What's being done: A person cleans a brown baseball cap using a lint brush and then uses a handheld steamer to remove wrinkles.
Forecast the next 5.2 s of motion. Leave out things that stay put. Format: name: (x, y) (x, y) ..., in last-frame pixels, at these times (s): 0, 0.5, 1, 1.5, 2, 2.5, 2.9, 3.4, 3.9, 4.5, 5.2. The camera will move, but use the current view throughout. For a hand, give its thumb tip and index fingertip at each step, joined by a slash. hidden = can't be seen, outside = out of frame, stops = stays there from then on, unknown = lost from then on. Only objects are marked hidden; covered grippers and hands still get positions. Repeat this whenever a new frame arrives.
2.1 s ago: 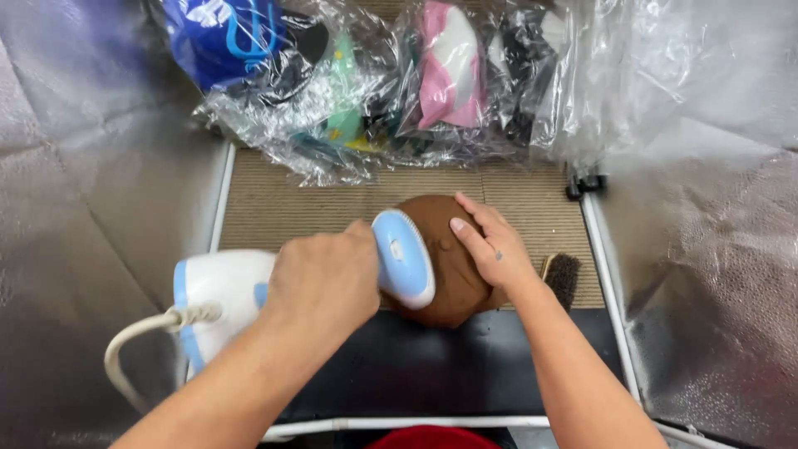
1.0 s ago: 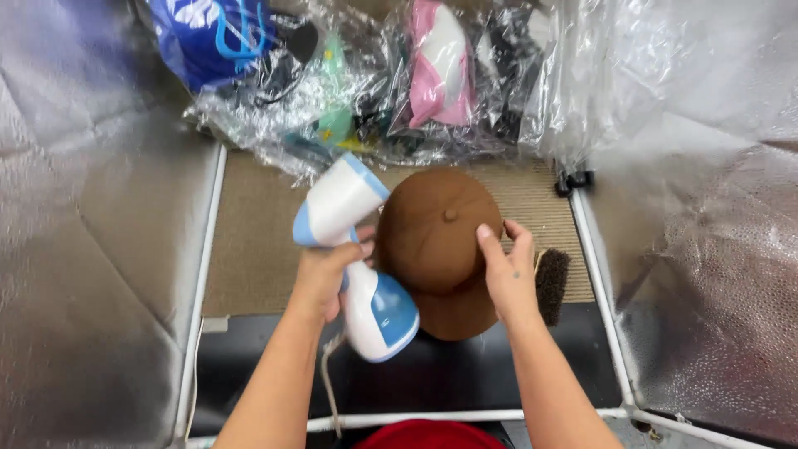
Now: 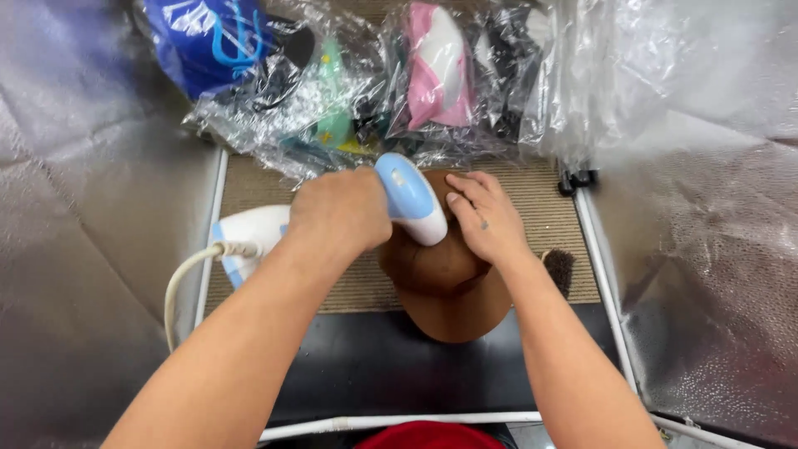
white and blue handheld steamer: (324, 224) (348, 336) (348, 328) (329, 282) (329, 277) (307, 236) (319, 221) (307, 231) (313, 208) (315, 223) (361, 371)
left hand: (378, 204)/(359, 198) (368, 303)/(361, 306) (365, 295)/(361, 300) (357, 255)/(349, 261) (357, 254)/(351, 258) (349, 225)/(332, 209) (374, 199)/(358, 199) (367, 211)/(350, 218) (367, 185)/(357, 190) (370, 204)/(364, 207) (383, 340)/(372, 343)

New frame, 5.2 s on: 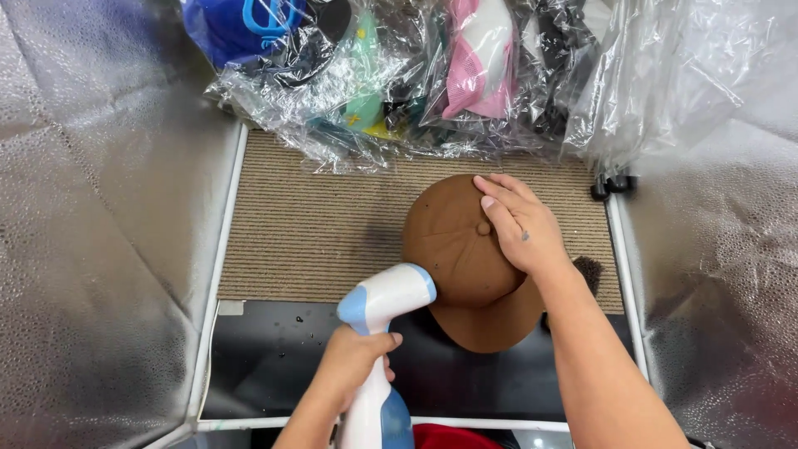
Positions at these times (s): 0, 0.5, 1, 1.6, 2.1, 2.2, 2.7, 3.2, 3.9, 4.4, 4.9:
white and blue handheld steamer: (374, 368) (398, 370) (393, 363) (342, 269) (312, 252) (320, 227) (379, 174) (359, 189) (329, 310) (353, 348) (359, 255)
left hand: (398, 338)/(387, 341) (415, 339)/(411, 353) (410, 334)/(402, 336) (373, 249)/(368, 249) (356, 246)/(339, 232) (376, 222)/(346, 205) (431, 169)/(409, 166) (413, 179)/(398, 183) (356, 288)/(339, 290) (377, 327)/(368, 324) (380, 232)/(392, 219)
right hand: (491, 200)/(476, 182) (490, 199)/(476, 181) (491, 200)/(478, 184) (487, 201)/(474, 182) (482, 202)/(476, 175) (487, 199)/(486, 169) (508, 192)/(502, 162) (504, 195)/(494, 168) (501, 188)/(490, 167) (512, 193)/(502, 184) (518, 308)/(523, 287)

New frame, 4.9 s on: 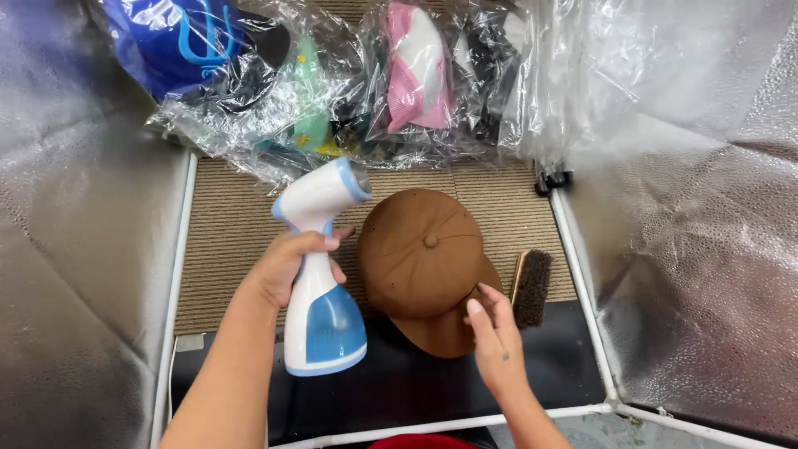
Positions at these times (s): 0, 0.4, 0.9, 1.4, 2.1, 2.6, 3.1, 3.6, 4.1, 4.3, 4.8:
brown baseball cap: (425, 267) (439, 272) (438, 238) (423, 236) (430, 249) (428, 247) (415, 228) (422, 248) stops
white and blue handheld steamer: (317, 272) (311, 321) (346, 325) (303, 291) (277, 307) (284, 309) (328, 300) (338, 393) (339, 376) (316, 324) (364, 384)
left hand: (334, 247)/(348, 234) (319, 300)/(330, 262) (373, 297)/(368, 285) (336, 268)/(321, 252) (329, 306)/(296, 271) (337, 284)/(333, 278) (381, 278)/(380, 271) (362, 368)/(355, 379) (364, 345)/(356, 352) (342, 294)/(334, 302) (378, 346)/(374, 358)
right hand: (475, 305)/(479, 285) (503, 248)/(509, 229) (460, 207)/(465, 185) (436, 239)/(440, 182) (436, 202)/(431, 188) (432, 203)/(429, 189) (433, 201)/(428, 189) (438, 205)/(431, 190) (437, 201)/(432, 189) (434, 199)/(431, 188) (440, 201)/(433, 189)

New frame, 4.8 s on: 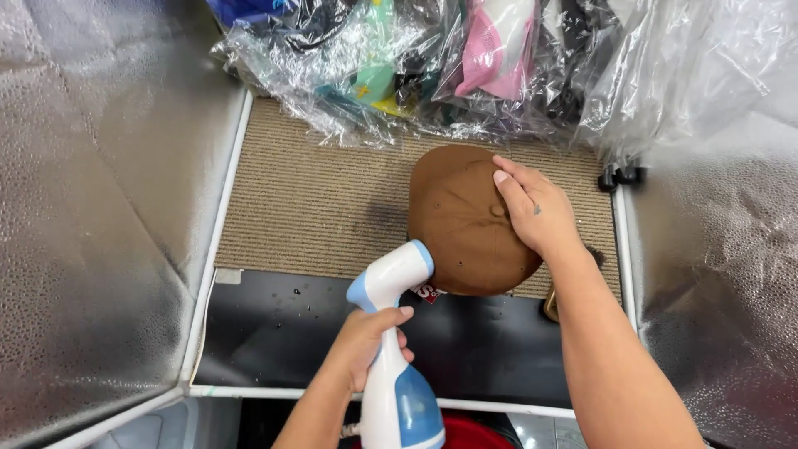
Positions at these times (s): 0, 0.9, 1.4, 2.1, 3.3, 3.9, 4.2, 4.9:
brown baseball cap: (471, 221) (473, 222) (480, 227) (477, 225) (486, 215) (461, 237) (463, 221) (454, 206)
white and blue handheld steamer: (390, 347) (351, 278) (339, 232) (344, 292) (392, 256) (350, 294) (356, 303) (392, 255)
left hand: (409, 312)/(402, 324) (383, 252)/(375, 254) (395, 226)/(366, 203) (365, 274)/(361, 252) (418, 236)/(419, 216) (385, 272)/(373, 256) (387, 300)/(358, 259) (446, 242)/(448, 238)
right hand: (503, 174)/(493, 161) (497, 177)/(492, 163) (496, 172)/(489, 161) (562, 201)/(550, 198) (532, 220)/(552, 202) (506, 162)/(502, 146) (475, 149)/(468, 131) (477, 141)/(468, 133)

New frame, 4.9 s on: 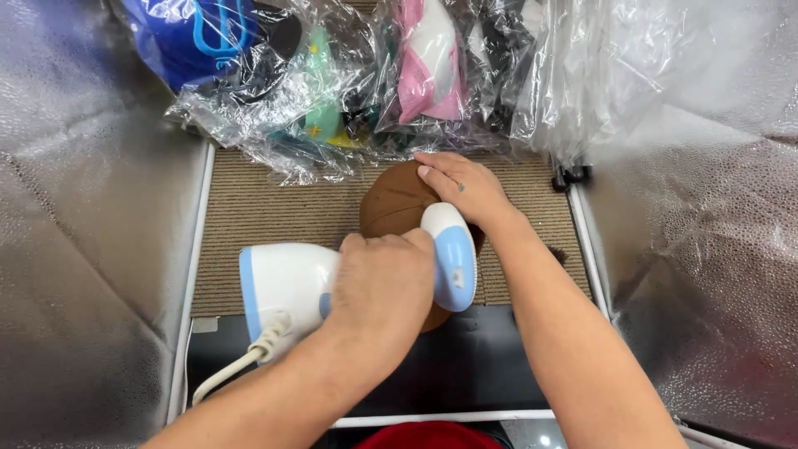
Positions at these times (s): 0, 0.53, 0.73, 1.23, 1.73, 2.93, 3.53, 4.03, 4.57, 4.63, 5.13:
brown baseball cap: (411, 224) (432, 241) (432, 241) (426, 241) (428, 241) (411, 228) (421, 240) stops
white and blue handheld steamer: (349, 281) (293, 281) (308, 270) (353, 352) (359, 343) (346, 293) (294, 336) (294, 319) (364, 355) (383, 344) (238, 357)
left hand: (399, 262)/(401, 257) (344, 257)/(351, 255) (359, 250)/(360, 243) (373, 318)/(366, 329) (374, 307)/(370, 327) (404, 298)/(385, 261) (340, 334)/(305, 314) (336, 310)/(312, 294) (398, 349)/(400, 336) (419, 332)/(421, 327) (287, 346)/(261, 327)

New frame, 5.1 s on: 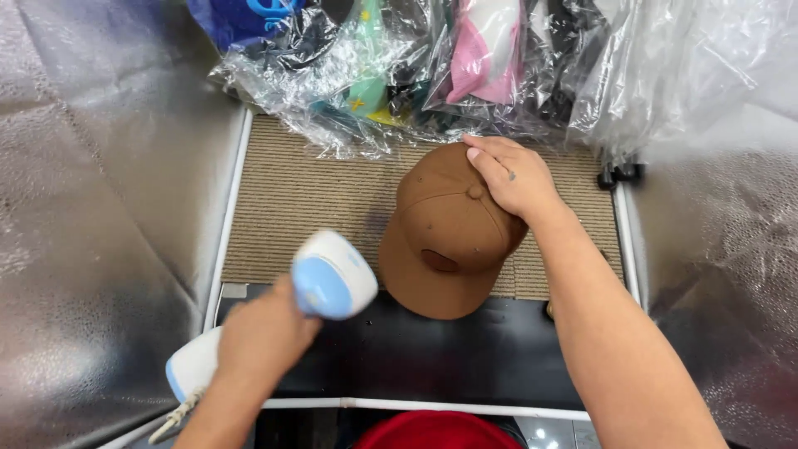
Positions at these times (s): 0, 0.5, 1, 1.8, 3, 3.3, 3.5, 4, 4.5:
brown baseball cap: (453, 231) (455, 232) (450, 231) (451, 236) (446, 236) (442, 244) (445, 254) (446, 261) (453, 254)
white and blue handheld steamer: (268, 327) (220, 212) stops
wooden lint brush: (551, 309) (551, 309) (582, 283) (604, 260) (481, 258) (505, 201) (530, 135) (489, 184) (536, 167)
left hand: (314, 321)/(289, 299) (241, 210)/(209, 205) (282, 273)/(247, 272) (423, 304)/(421, 298) (420, 309)/(415, 304) (407, 305)/(403, 293) (380, 298)/(381, 283) (370, 262)/(367, 236) (381, 252)/(361, 224)
right hand: (474, 151)/(463, 141) (486, 149)/(484, 142) (570, 260)/(604, 248) (596, 304)/(598, 271) (477, 298)/(485, 283) (498, 249)/(505, 225) (510, 164)/(521, 145) (492, 207)/(490, 194) (532, 201)/(529, 174)

